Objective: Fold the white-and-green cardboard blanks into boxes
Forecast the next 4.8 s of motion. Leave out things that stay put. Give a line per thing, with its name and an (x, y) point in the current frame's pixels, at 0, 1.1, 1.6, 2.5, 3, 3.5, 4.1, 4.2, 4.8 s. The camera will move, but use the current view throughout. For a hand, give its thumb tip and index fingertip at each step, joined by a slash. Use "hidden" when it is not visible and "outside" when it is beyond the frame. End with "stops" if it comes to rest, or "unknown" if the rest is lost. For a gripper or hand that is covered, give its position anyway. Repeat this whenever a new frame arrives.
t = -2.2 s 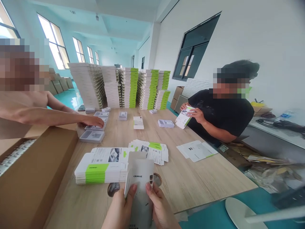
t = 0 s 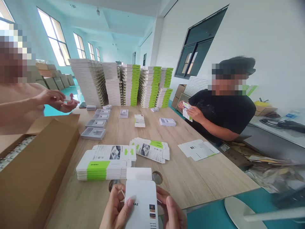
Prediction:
white-and-green cardboard box: (142, 206) outside outside (153, 222) (148, 215) (148, 216) (142, 180) (143, 179) (140, 180)
left hand: (130, 194)/(125, 193) (135, 227)/(139, 212) (144, 225)/(140, 207) (152, 216)/(156, 221) (146, 207)/(150, 206) (143, 208)/(149, 195) (138, 183)/(141, 176) (132, 181)/(141, 174) (132, 172)/(138, 172)
right hand: (163, 188)/(151, 189) (156, 214)/(136, 201) (154, 204)/(166, 201) (163, 209)/(156, 204) (159, 185)/(157, 197) unknown

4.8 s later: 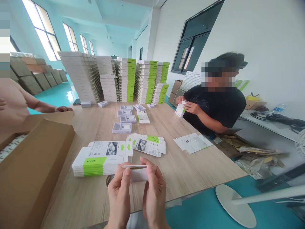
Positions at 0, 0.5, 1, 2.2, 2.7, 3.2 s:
left hand: (128, 167)/(134, 167) (126, 168)/(127, 164) (123, 173)/(120, 179) (125, 165)/(133, 162) (123, 166)/(133, 167) (130, 164)/(134, 157)
right hand: (148, 164)/(140, 169) (143, 166)/(139, 163) (142, 171)/(148, 176) (150, 161)/(148, 161) unknown

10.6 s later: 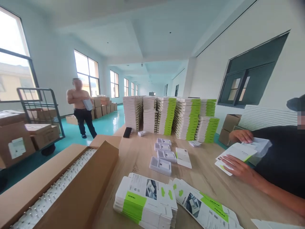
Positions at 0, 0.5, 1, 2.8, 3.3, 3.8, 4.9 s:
right hand: (226, 167)/(216, 172) (228, 161)/(224, 166) outside outside outside outside outside/(192, 228)

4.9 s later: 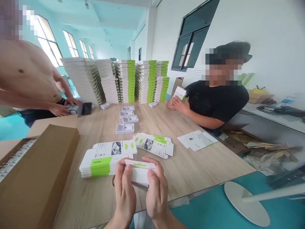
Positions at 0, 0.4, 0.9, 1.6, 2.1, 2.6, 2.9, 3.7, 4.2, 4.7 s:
white-and-green cardboard box: (140, 174) (141, 175) (146, 173) (148, 177) (150, 165) (142, 114) stops
white-and-green cardboard box: (153, 145) (153, 145) (153, 145) (153, 145) (153, 145) (153, 145) (154, 151) (150, 172) (152, 202) (150, 197)
left hand: (126, 162)/(130, 164) (131, 165)/(137, 169) (132, 165)/(138, 164) (142, 169)/(141, 162) (126, 164)/(126, 154) (120, 176)/(125, 171) (128, 177)/(134, 178) (142, 169)/(147, 163) unknown
right hand: (150, 168)/(141, 159) (153, 168)/(143, 166) (156, 168)/(146, 167) (159, 158)/(157, 149) (157, 162)/(156, 161) (151, 151)/(152, 142) (160, 158)/(156, 156) (168, 168)/(161, 166) (155, 187)/(161, 184) (153, 184)/(151, 171)

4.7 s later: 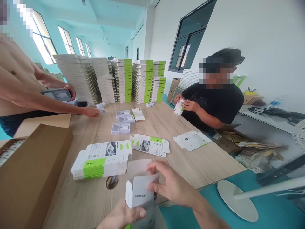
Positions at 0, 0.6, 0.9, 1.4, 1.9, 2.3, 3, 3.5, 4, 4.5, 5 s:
white-and-green cardboard box: (143, 199) (140, 189) (141, 191) (137, 201) (141, 204) (145, 220) outside (145, 226) (141, 219) (135, 211) (138, 220)
left hand: (142, 209)/(146, 188) (136, 176)/(136, 174) (135, 182)/(131, 175) (126, 191)/(125, 180) (129, 196)/(128, 192) (131, 211)/(139, 203) (139, 228)/(144, 219) (135, 223)/(139, 203) (139, 201)/(140, 198) (129, 193)/(131, 195) (126, 195)/(134, 192)
right hand: (147, 186)/(145, 172) (144, 171)/(138, 173) (145, 174)/(139, 173) (142, 187)/(141, 179) (164, 181)/(155, 193) (145, 187)/(135, 178) (157, 204)/(148, 197) (144, 193)/(163, 191) (146, 199)/(144, 195) (153, 189)/(150, 183) (143, 202)/(147, 208)

